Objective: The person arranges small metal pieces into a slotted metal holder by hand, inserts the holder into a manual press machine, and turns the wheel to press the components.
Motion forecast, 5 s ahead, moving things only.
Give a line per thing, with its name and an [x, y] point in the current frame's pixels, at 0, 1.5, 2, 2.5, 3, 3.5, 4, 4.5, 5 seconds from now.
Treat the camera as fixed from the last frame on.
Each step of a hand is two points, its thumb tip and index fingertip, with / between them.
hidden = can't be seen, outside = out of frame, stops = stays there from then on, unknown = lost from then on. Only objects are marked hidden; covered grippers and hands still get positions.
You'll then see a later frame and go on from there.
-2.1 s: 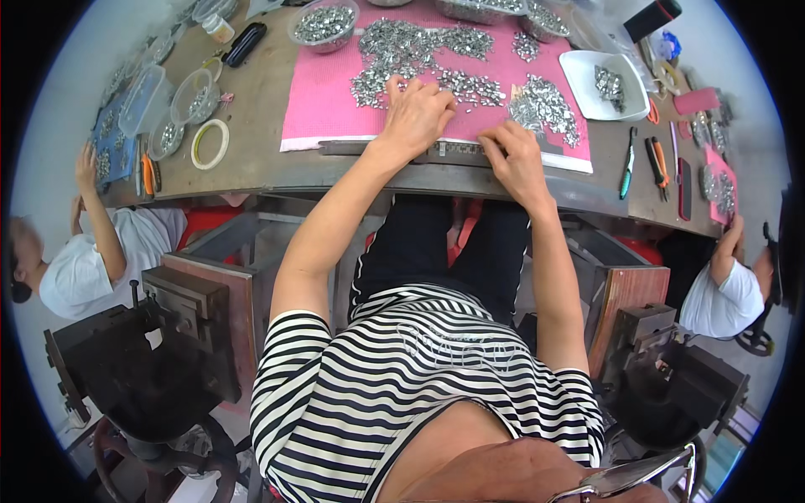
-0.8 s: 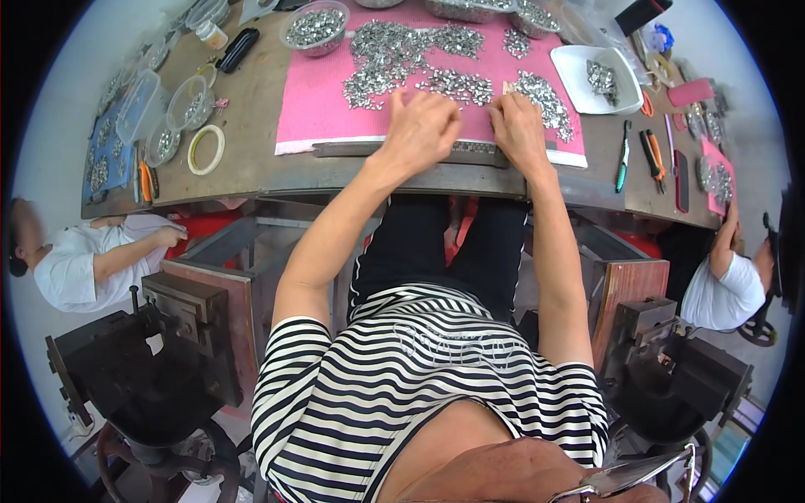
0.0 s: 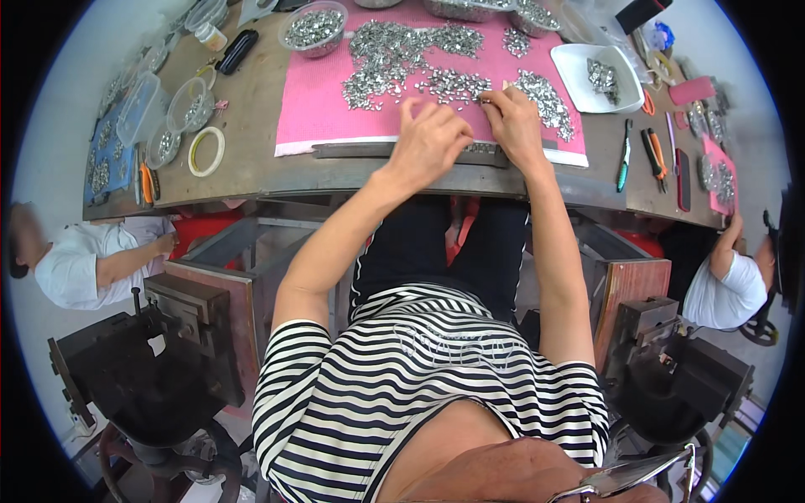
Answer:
hinged slotted metal holder: [425, 152] [425, 152] [425, 152] [425, 152] [425, 152] [424, 151] [425, 150] [425, 151] [472, 158]
left hand: [467, 140]/[466, 135] [456, 108]/[446, 106] [464, 146]/[453, 134] [434, 141]/[429, 133] [453, 146]/[450, 141] [347, 152]/[341, 144] [342, 159]/[332, 142] [337, 167]/[328, 145] [468, 163]/[473, 137]
right hand: [485, 104]/[485, 99] [486, 101]/[496, 102] [493, 145]/[495, 143] [492, 146]/[492, 141] [496, 149]/[495, 141] [488, 152]/[490, 141] [488, 153]/[489, 141] [492, 148]/[492, 137] [516, 165]/[520, 149]

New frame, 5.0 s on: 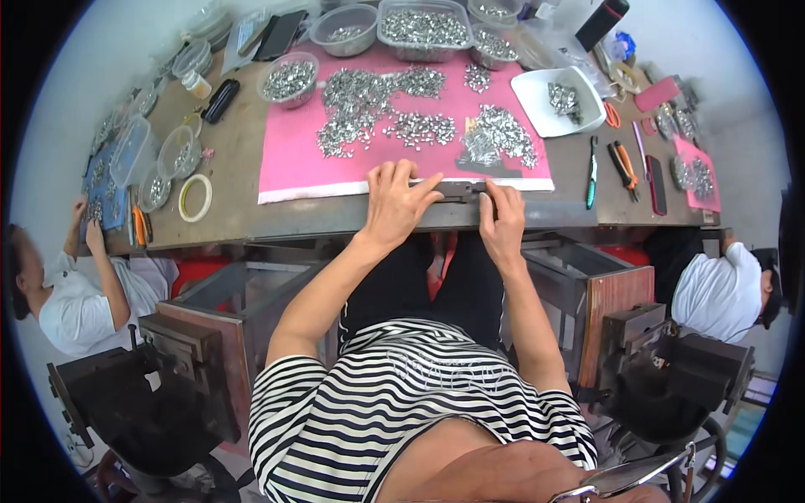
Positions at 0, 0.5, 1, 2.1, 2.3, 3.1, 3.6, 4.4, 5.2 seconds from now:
hinged slotted metal holder: [443, 192] [421, 196] [423, 199] [419, 193] stops
left hand: [438, 198]/[440, 173] [431, 201]/[438, 180] [437, 207]/[441, 185] [436, 200]/[438, 176] [436, 201]/[438, 176] [436, 203]/[438, 177] [426, 103]/[423, 102] [427, 88]/[422, 88] [405, 132]/[408, 129]
right hand: [484, 195]/[487, 179] [497, 118]/[492, 111] [484, 92]/[490, 91] [462, 190]/[464, 185] [465, 191]/[467, 185] [460, 193]/[456, 187] [461, 114]/[456, 110] [446, 163]/[452, 160] [455, 186]/[458, 181]

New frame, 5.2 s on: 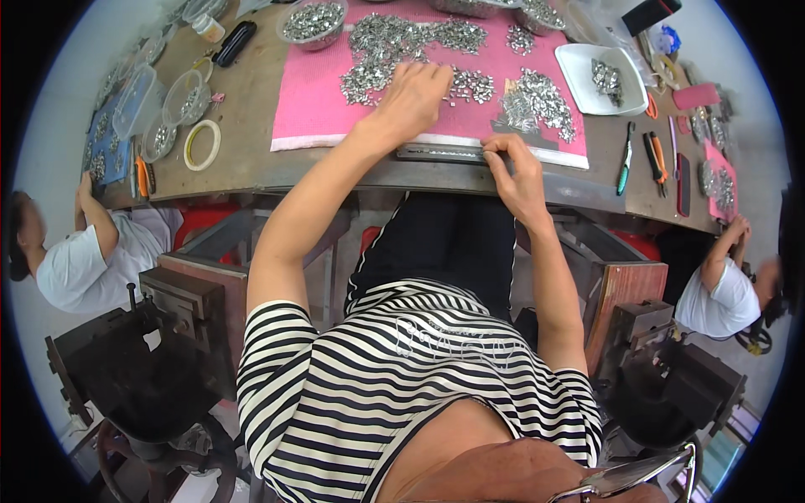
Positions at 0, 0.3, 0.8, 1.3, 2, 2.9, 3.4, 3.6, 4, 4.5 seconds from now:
left hand: [439, 88]/[442, 85] [442, 113]/[439, 110] [451, 121]/[448, 119] [470, 150]/[469, 145] [476, 157]/[472, 151] [465, 54]/[456, 51] [468, 52]/[462, 52] [467, 51]/[464, 51] [464, 62]/[463, 59] [461, 60]/[460, 56]
right hand: [488, 152]/[491, 147] [486, 153]/[491, 150] [483, 156]/[486, 152] [502, 149]/[497, 141] [504, 131]/[500, 126] [480, 108]/[485, 108] [479, 127]/[485, 124] [476, 127]/[485, 124] [484, 124]/[487, 124] [476, 153]/[478, 150]

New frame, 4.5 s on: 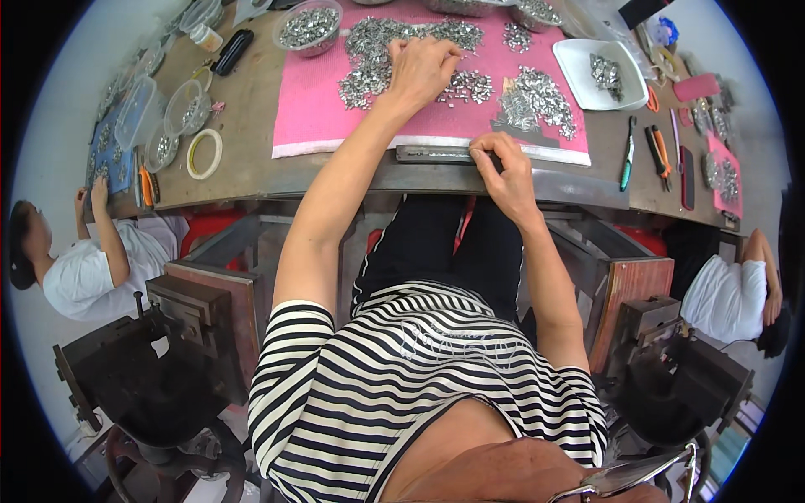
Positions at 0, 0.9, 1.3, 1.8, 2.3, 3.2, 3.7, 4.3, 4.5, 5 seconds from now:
left hand: [458, 60]/[456, 56] [489, 115]/[488, 111] [493, 124]/[490, 119] [480, 118]/[487, 112] [477, 125]/[485, 120] [469, 151]/[479, 137] [472, 137]/[477, 127] [494, 120]/[489, 114] [492, 118]/[491, 112] [457, 115]/[457, 108]
right hand: [476, 154]/[478, 150] [523, 145]/[521, 134] [531, 143]/[529, 136] [520, 133]/[513, 126] [503, 131]/[507, 127] [486, 151]/[491, 148] [481, 158]/[484, 154] [485, 157]/[490, 153] [486, 155]/[489, 152] [479, 158]/[481, 152]

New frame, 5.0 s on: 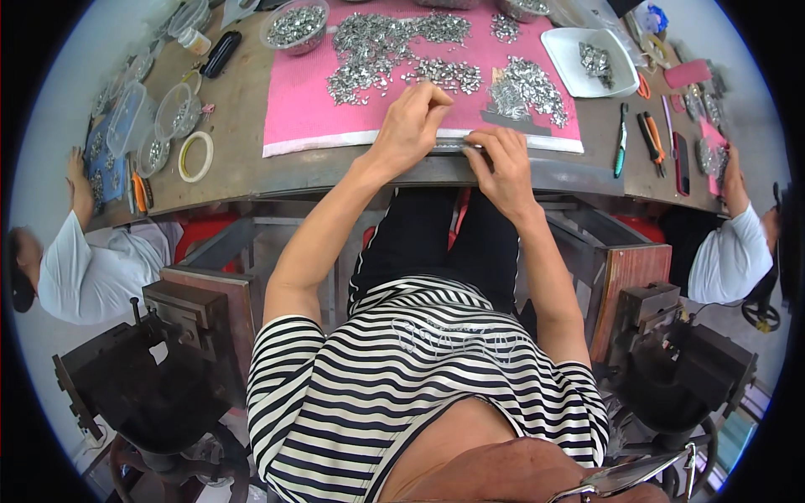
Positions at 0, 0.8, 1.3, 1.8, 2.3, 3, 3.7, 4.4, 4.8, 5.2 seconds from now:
left hand: [447, 107]/[446, 99] [465, 140]/[462, 135] [461, 140]/[458, 126] [380, 51]/[377, 43] [408, 78]/[408, 74] [388, 106]/[396, 97] [390, 117]/[385, 112] [421, 142]/[418, 138] stops
right hand: [470, 149]/[473, 143] [484, 145]/[485, 140] [488, 131]/[488, 127] [402, 58]/[406, 53] [458, 112]/[463, 108] [453, 126]/[457, 122] [437, 146]/[438, 139] [432, 107]/[439, 104] [437, 113]/[436, 108] [449, 131]/[453, 125]

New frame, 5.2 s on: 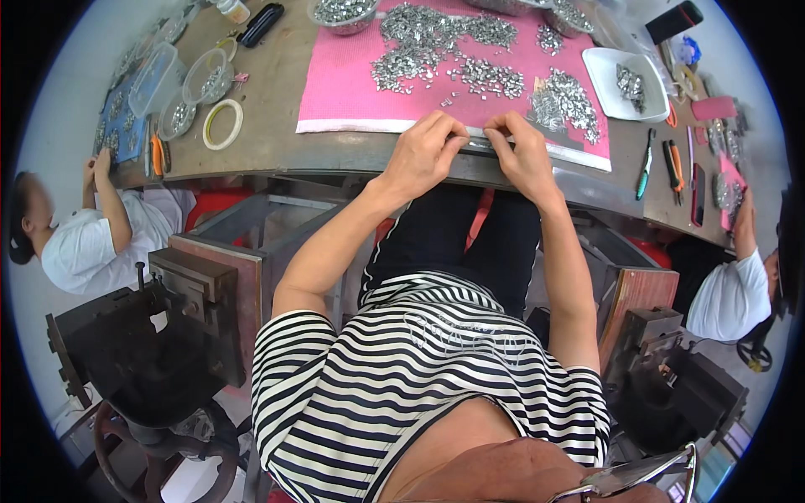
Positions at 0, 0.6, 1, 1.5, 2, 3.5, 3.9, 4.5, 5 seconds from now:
left hand: [462, 141]/[458, 137] [465, 147]/[463, 140] [458, 144]/[458, 134] [449, 102]/[446, 95] [451, 101]/[449, 98] [480, 143]/[478, 138] [479, 150]/[481, 141] [444, 55]/[443, 53] [491, 140]/[490, 136]
right hand: [488, 132]/[492, 126] [481, 146]/[483, 139] [483, 143]/[481, 137] [461, 95]/[462, 89] [488, 144]/[491, 138] [494, 146]/[499, 141] [495, 157]/[496, 148] [522, 144]/[521, 139] [528, 139]/[525, 134]

